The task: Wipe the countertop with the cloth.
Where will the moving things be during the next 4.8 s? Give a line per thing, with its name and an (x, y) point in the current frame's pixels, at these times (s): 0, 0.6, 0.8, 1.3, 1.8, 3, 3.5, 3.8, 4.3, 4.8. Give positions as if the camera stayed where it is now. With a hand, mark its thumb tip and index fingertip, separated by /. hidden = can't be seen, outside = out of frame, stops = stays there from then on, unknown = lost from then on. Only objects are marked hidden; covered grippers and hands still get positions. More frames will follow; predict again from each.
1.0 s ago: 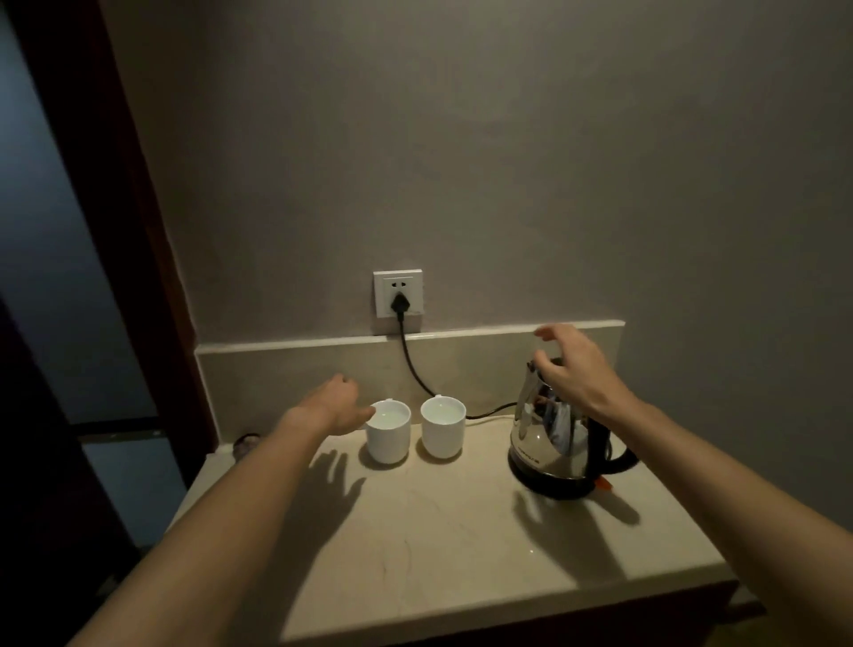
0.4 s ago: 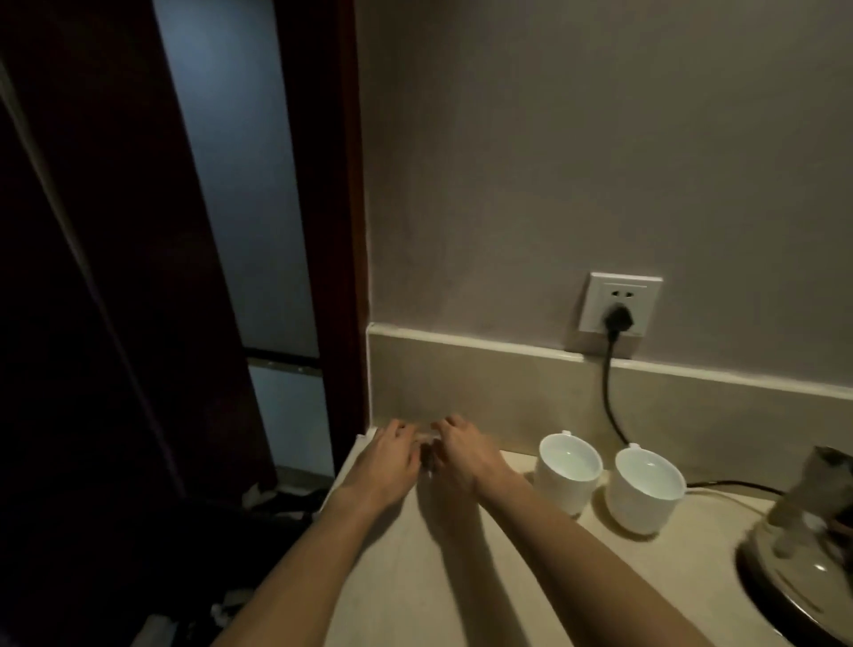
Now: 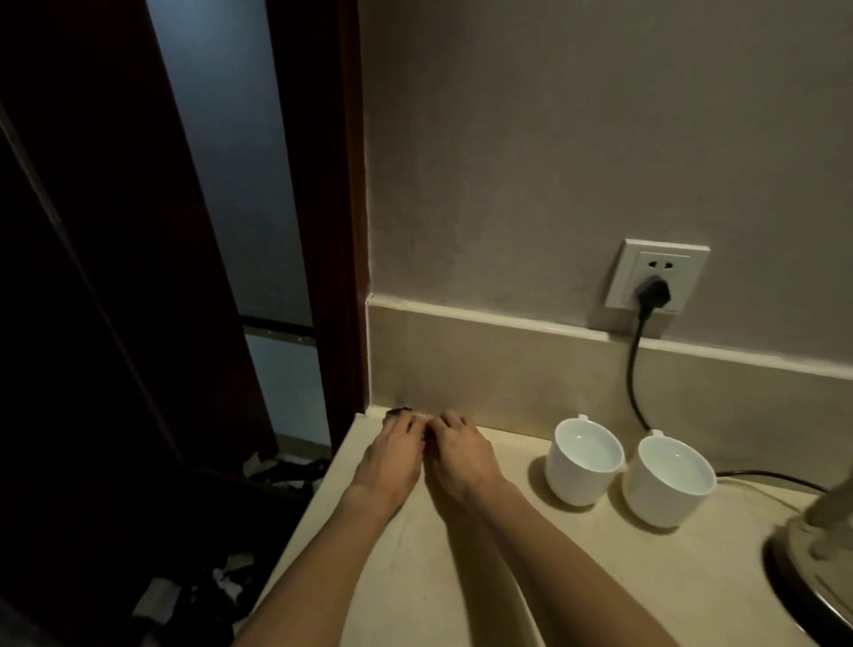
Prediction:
small grey cloth: (422, 427) (466, 537) (503, 600) (594, 591) (618, 600) (514, 556) outside outside (637, 576) (667, 630)
left hand: (423, 432)/(428, 413) (470, 542)/(474, 505) (508, 607)/(508, 566) (596, 596)/(597, 562) (620, 604)/(618, 570) (510, 564)/(514, 536) outside outside (627, 577)/(630, 551) (663, 640)/(664, 607)
right hand: (428, 438)/(426, 425) (474, 544)/(469, 522) (514, 614)/(503, 575) (608, 603)/(588, 571) (631, 610)/(613, 579) (524, 567)/(506, 552) outside outside (648, 581)/(626, 556) outside/(659, 611)

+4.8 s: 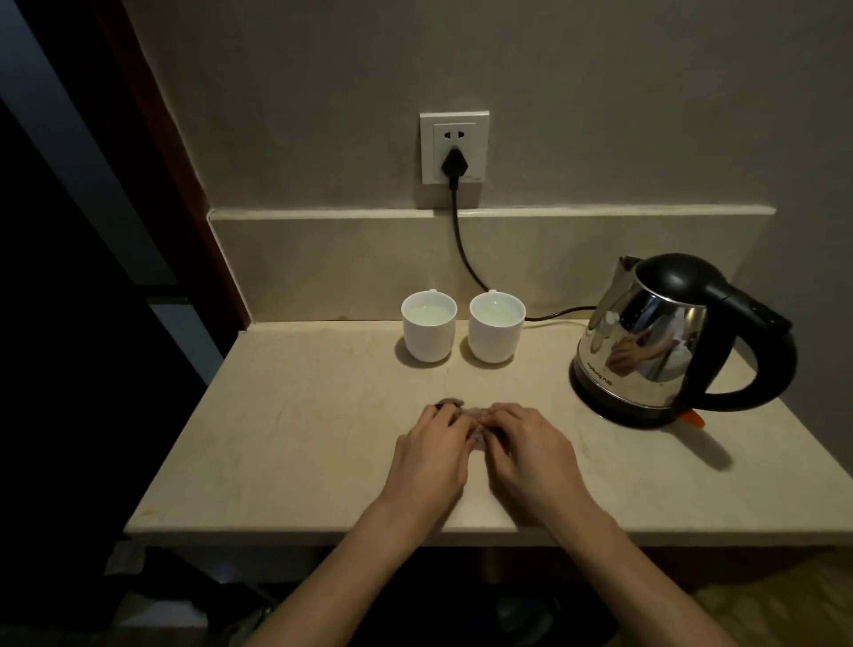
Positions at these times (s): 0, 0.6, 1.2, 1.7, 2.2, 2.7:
small grey cloth: (473, 422) (515, 440) (532, 390) (452, 463) (320, 370) (303, 325)
left hand: (473, 430)/(479, 410) (516, 448)/(519, 433) (530, 397)/(533, 379) (454, 479)/(458, 460) (317, 374)/(326, 363) (299, 330)/(307, 324)
right hand: (485, 434)/(478, 415) (530, 453)/(519, 432) (543, 398)/(537, 390) (466, 490)/(454, 466) (331, 379)/(325, 373) (315, 330)/(313, 328)

